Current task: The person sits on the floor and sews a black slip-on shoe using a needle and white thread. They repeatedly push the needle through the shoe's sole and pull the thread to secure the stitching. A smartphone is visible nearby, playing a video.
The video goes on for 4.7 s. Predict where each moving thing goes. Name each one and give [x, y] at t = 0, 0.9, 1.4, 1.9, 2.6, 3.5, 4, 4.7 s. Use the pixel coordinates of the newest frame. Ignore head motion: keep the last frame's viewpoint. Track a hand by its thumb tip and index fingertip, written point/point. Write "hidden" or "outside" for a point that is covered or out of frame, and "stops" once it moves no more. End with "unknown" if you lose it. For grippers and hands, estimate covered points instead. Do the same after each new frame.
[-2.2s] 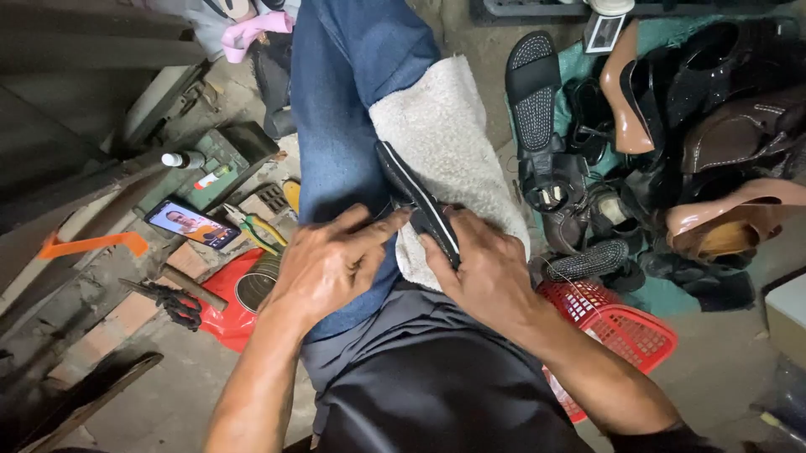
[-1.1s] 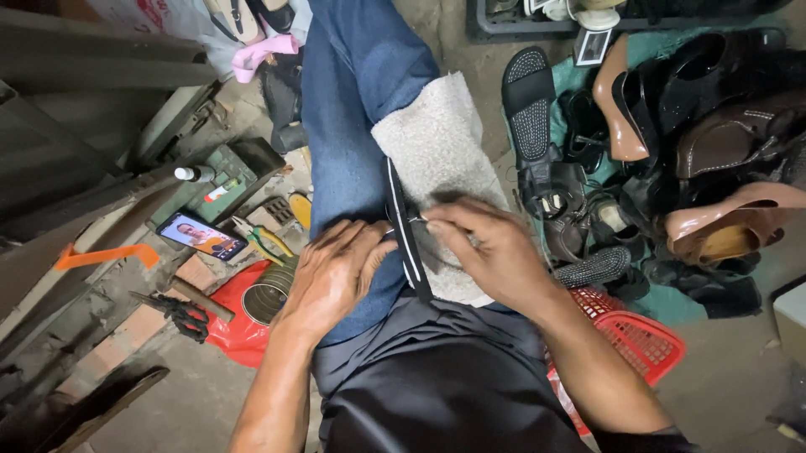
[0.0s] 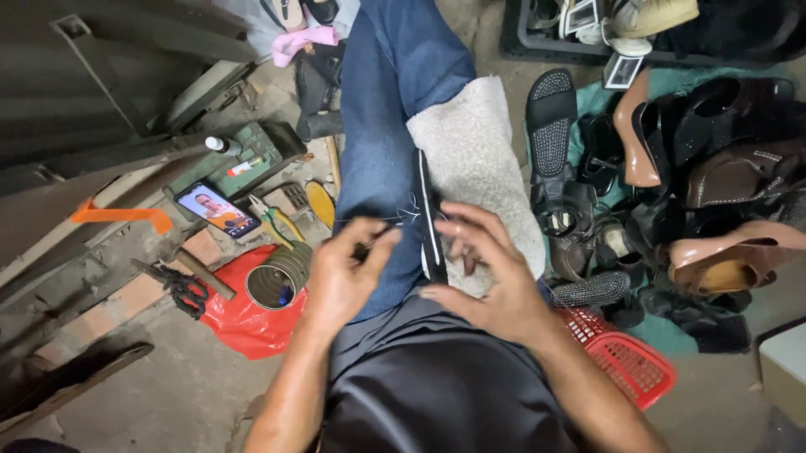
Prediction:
black slip-on shoe with white stitching: [428, 216] [447, 212] [431, 218] [431, 218] [450, 208] [457, 202] [455, 203] [436, 218]
sewing awl needle with dark handle: [373, 239] [417, 233] [234, 267] [402, 241] [430, 252] [450, 216] [448, 216] [416, 222]
white thread: [405, 213] [438, 214] [415, 214] [411, 224] [394, 217] [394, 217] [394, 217] [420, 224]
left hand: [393, 236]/[387, 237] [431, 229]/[432, 222] [248, 267]/[247, 276] [404, 253]/[415, 233] [432, 242]/[451, 219] [431, 241]/[453, 221] [425, 239]/[454, 221] [394, 243]/[432, 228]
right hand: [421, 290]/[437, 221] [453, 258]/[479, 242] [570, 197]/[577, 206] [448, 219]/[450, 209] [450, 247]/[477, 252] [487, 221]/[491, 233] [480, 223]/[490, 236] [456, 247]/[463, 243]

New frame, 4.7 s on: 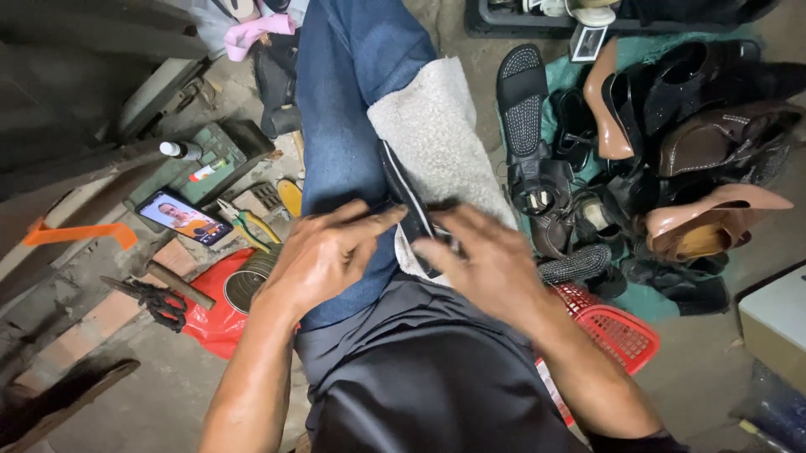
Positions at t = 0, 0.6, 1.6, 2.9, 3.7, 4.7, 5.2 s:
black slip-on shoe with white stitching: [408, 205] [400, 206] [391, 210] [402, 201] [393, 206] [393, 206] [404, 201]
sewing awl needle with dark handle: [388, 211] [380, 211] [330, 240] [384, 214] [312, 244] [384, 246] [390, 244]
white thread: [392, 213] [419, 218] [365, 218] [391, 201] [361, 217] [433, 203] [373, 194]
left hand: [367, 235]/[404, 215] [361, 224]/[384, 214] [357, 243]/[325, 259] [383, 205]/[388, 209] [333, 239]/[328, 209] [378, 243]/[394, 220] [387, 240]/[405, 218]
right hand: [431, 234]/[439, 228] [449, 242]/[438, 242] [435, 246]/[462, 272] [404, 256]/[426, 215] [461, 201]/[465, 179] [465, 221]/[468, 244] [405, 256]/[443, 234]

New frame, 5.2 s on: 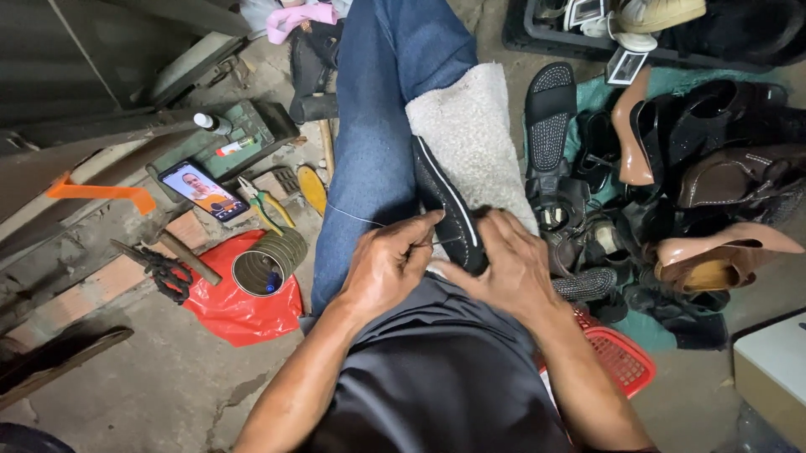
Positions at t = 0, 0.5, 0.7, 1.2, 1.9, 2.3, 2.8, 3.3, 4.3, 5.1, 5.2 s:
black slip-on shoe with white stitching: [447, 205] [471, 189] [477, 187] [471, 187] [468, 183] [467, 181] [467, 180] [468, 183] [450, 189] [461, 188] [462, 187]
sewing awl needle with dark handle: [423, 245] [456, 203] [330, 220] [199, 234] hidden hidden hidden [194, 214] [279, 241] [403, 209] [403, 205]
left hand: [421, 242]/[442, 222] [438, 228]/[458, 219] [342, 208]/[357, 189] [209, 230]/[203, 219] [223, 214]/[170, 183] [215, 211]/[168, 187] [187, 203]/[174, 189] [192, 206]/[176, 189] [291, 233]/[289, 220] [415, 211]/[416, 192] [415, 202]/[413, 184]
right hand: [435, 259]/[476, 242] [489, 223]/[501, 229] [493, 216]/[499, 218] [489, 212]/[502, 216] [487, 217]/[503, 220] [487, 220]/[505, 220] [488, 219]/[503, 221] [490, 218]/[504, 219] [489, 212]/[496, 217] stops

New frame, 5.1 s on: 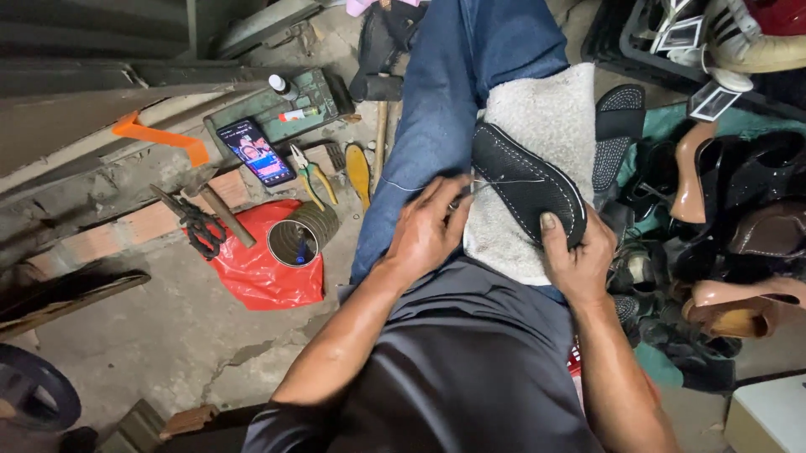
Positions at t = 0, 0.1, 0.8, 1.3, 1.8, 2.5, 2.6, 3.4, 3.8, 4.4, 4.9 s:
sewing awl needle with dark handle: [458, 196] [460, 192] [462, 180] stops
left hand: [471, 200]/[475, 181] [473, 191]/[474, 173] [470, 183]/[472, 169] stops
right hand: [546, 210]/[551, 215] [546, 210]/[551, 219] [536, 204]/[543, 216] [534, 205]/[542, 216] stops

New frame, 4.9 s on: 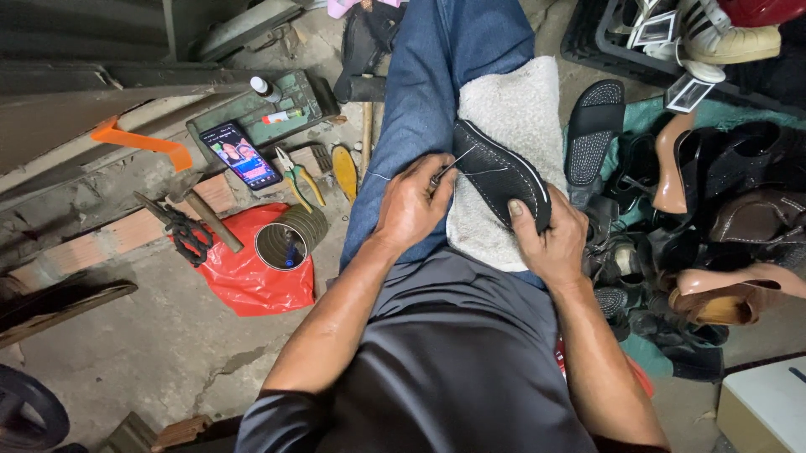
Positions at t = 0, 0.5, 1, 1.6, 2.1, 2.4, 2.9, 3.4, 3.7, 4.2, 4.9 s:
black slip-on shoe with white stitching: [500, 176] [500, 176] [501, 177] [510, 174] [512, 174] [511, 176] [511, 176] [503, 186] [488, 193] [477, 198] [473, 198]
sewing awl needle with dark handle: [445, 171] [445, 171] [445, 170] [454, 177] [507, 176] [514, 173] [513, 174] [492, 190] [481, 192] [464, 197] [461, 198]
white thread: [466, 175] [466, 175] [466, 175] [466, 175] [466, 175] [466, 175] [466, 175] [466, 175] [466, 175] [521, 199] [384, 188]
left hand: [452, 175]/[454, 161] [453, 175]/[453, 161] [453, 176]/[454, 163] [467, 191]/[465, 154] [485, 202]/[510, 179] [480, 194]/[515, 175] [477, 196]/[513, 176] [454, 212]/[491, 197] [453, 220]/[494, 199] [441, 214]/[463, 188] [440, 207]/[463, 197]
right hand: [511, 197]/[523, 208] [511, 198]/[523, 209] [512, 197]/[522, 206] [526, 201]/[534, 216] [534, 202]/[535, 227] [536, 205]/[533, 222] [536, 206]/[531, 220] [504, 221]/[522, 224] [483, 229]/[510, 227] [578, 202]/[595, 211] [500, 203]/[491, 162]

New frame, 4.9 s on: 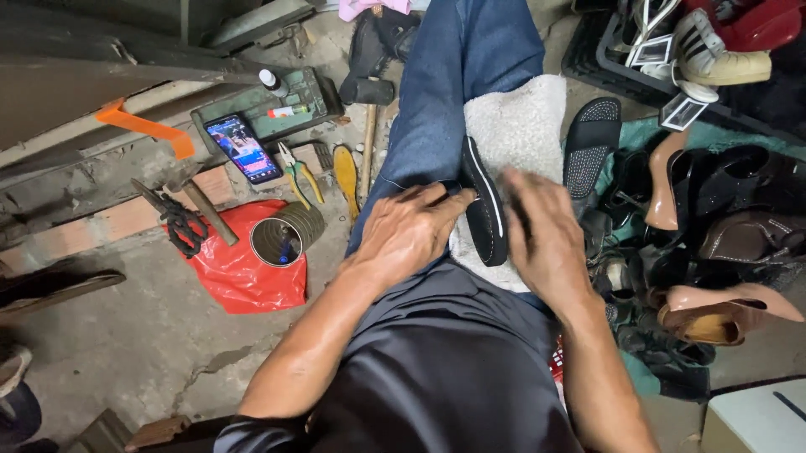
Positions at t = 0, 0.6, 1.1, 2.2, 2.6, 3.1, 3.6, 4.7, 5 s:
sewing awl needle with dark handle: [471, 201] [472, 200] hidden [458, 208] [370, 213] [395, 221] [426, 236] [444, 210] [379, 234]
white thread: [401, 185] [515, 198] [503, 204] [497, 209] [435, 201] [449, 196] [455, 222] [461, 206] [435, 215]
left hand: [450, 209]/[473, 201] [458, 209]/[474, 201] [453, 207]/[480, 196] [464, 219]/[457, 208] [397, 225]/[355, 233] [415, 221]/[410, 232] [445, 244]/[448, 247] [453, 215]/[457, 203] [400, 243]/[397, 255]
right hand: [508, 209]/[503, 168] [530, 225]/[523, 212] [513, 228]/[503, 222] [518, 229]/[512, 182] [499, 232]/[501, 206] [569, 269]/[574, 272] [631, 253]/[613, 267] [550, 235]/[557, 223] [502, 218]/[502, 184]

